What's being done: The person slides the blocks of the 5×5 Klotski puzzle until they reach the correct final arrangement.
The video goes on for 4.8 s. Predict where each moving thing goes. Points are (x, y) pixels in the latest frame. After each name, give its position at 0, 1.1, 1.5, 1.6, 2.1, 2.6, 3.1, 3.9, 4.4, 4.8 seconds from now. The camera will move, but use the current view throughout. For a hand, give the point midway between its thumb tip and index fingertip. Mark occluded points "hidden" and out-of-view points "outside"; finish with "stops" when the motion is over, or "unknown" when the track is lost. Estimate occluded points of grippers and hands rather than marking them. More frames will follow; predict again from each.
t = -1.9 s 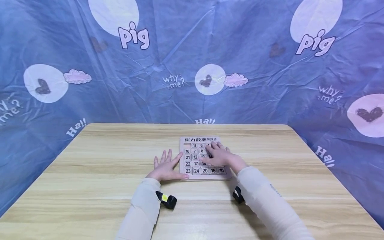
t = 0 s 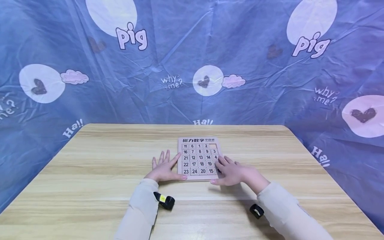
number 23 tile: (186, 171) (186, 171) (186, 171) (186, 171) (186, 172) (191, 172) stops
right hand: (217, 172) (219, 174) (218, 173) (215, 173) (190, 182) (194, 182) (197, 179) (186, 154) stops

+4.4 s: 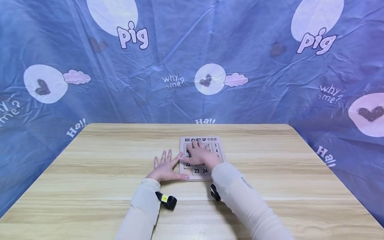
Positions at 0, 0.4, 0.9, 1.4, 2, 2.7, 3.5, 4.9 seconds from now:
number 6 tile: (194, 145) (194, 145) (194, 145) (194, 145) (194, 145) (188, 146) stops
number 1 tile: (201, 145) (201, 145) (201, 145) (201, 145) (201, 145) (195, 146) stops
number 2 tile: (208, 145) (208, 145) (208, 145) (208, 145) (208, 145) (202, 145) stops
number 3 tile: (215, 145) (215, 145) (215, 145) (215, 145) (212, 145) (209, 145) stops

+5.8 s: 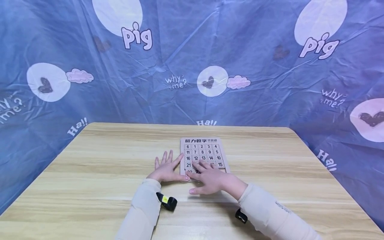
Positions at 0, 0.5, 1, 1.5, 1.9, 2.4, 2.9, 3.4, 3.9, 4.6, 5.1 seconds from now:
number 22 tile: (190, 172) (193, 172) (197, 172) stops

